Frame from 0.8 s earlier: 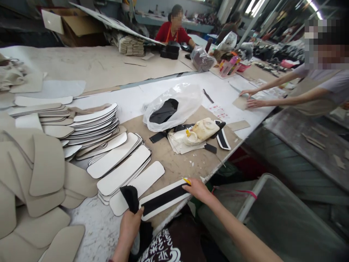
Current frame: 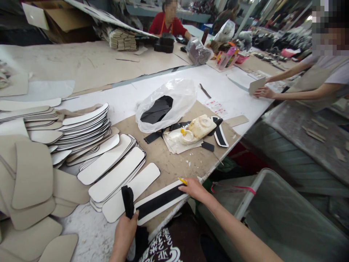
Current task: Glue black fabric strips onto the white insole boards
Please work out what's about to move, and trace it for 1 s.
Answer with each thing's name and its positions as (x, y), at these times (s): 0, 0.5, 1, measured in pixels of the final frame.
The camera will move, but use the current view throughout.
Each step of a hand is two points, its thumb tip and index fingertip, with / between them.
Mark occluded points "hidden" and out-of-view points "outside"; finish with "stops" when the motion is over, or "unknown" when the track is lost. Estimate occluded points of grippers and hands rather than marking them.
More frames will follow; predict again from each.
yellow-handled glue brush: (184, 181) (195, 179) (190, 185)
right hand: (181, 187)/(182, 187) (190, 181)/(193, 185) (181, 187)/(184, 190)

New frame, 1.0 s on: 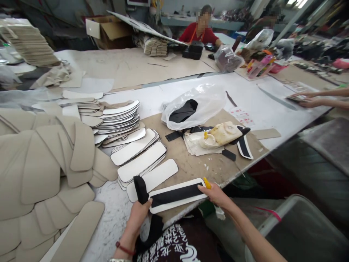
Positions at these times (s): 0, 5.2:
yellow-handled glue brush: (208, 186) (236, 143)
white insole board: (177, 195) (159, 208)
black fabric strip: (177, 195) (160, 209)
right hand: (199, 186)/(202, 190) (232, 138)/(229, 141)

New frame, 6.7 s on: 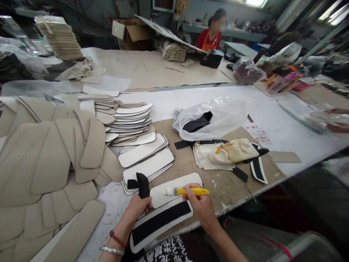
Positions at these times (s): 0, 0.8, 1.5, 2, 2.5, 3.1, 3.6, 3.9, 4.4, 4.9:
yellow-handled glue brush: (187, 191) (202, 184) (197, 196) (191, 191) (210, 186) (181, 199) (174, 198) (175, 202) (200, 179) (171, 192)
bundle of black fabric strips: (143, 186) (142, 187) (143, 187) (143, 187) (143, 188) (130, 196) (137, 203) (139, 201) (153, 212) (137, 189)
black fabric strip: hidden hidden hidden hidden hidden hidden (153, 203) (156, 196) (178, 213) (171, 199)
left hand: (152, 197)/(152, 206) (151, 197)/(151, 207) (151, 196)/(150, 207) (152, 198)/(152, 207) (152, 199)/(151, 208) (144, 209)/(145, 228) (155, 219)/(159, 223) (159, 212)/(162, 215) (167, 229)/(168, 246) (151, 196)/(149, 197)
right hand: (188, 189)/(186, 189) (200, 182)/(199, 182) (195, 194)/(191, 190) (191, 190)/(188, 189) (207, 185)/(205, 183) (165, 193)/(169, 200) (161, 195)/(161, 202) (160, 198)/(165, 206) (191, 168)/(191, 172) (175, 192)/(172, 194)

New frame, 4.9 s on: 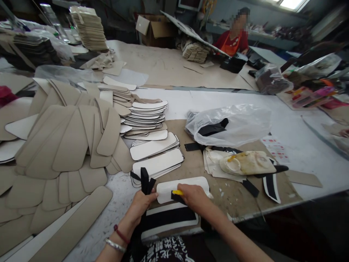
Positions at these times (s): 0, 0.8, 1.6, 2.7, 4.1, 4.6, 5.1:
yellow-handled glue brush: (178, 192) (161, 188) (203, 181) (202, 181) (219, 183) (222, 182) (215, 193)
bundle of black fabric strips: (146, 183) (149, 180) (151, 180) (152, 181) (151, 180) (140, 182) (123, 191)
white insole board: (182, 188) (182, 188) (182, 188) (182, 188) (182, 188) (181, 187) (171, 196)
black fabric strip: (178, 199) (162, 193) (180, 188) (180, 188) (182, 188) (181, 187) (171, 196)
left hand: (159, 192)/(156, 192) (157, 191)/(156, 193) (159, 190)/(156, 198) (161, 188)/(158, 198) (161, 188)/(157, 198) (153, 189)/(148, 194) (143, 199)/(142, 193)
right hand: (182, 193)/(179, 194) (163, 186)/(163, 187) (201, 184)/(202, 185) (199, 182)/(200, 181) (212, 177)/(212, 186) (210, 180)/(215, 187) (205, 189)/(207, 196)

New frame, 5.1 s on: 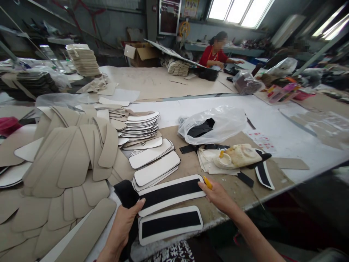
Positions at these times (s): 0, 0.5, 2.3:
yellow-handled glue brush: (209, 184) (208, 187) (201, 207)
bundle of black fabric strips: (127, 195) (123, 199) (131, 213)
white insole board: (170, 224) (170, 224) (174, 232)
white insole board: (171, 194) (170, 196) (170, 220)
black fabric strip: (171, 194) (170, 197) (170, 220)
left hand: (146, 199)/(144, 196) (144, 202)/(143, 198) (142, 227)/(138, 231)
right hand: (199, 182)/(202, 189) (198, 186)/(200, 191) (194, 208)/(197, 213)

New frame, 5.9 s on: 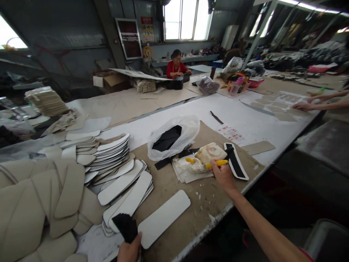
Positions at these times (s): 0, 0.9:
yellow-handled glue brush: (215, 164) (169, 217)
right hand: (214, 161)/(213, 162) (167, 216)/(167, 216)

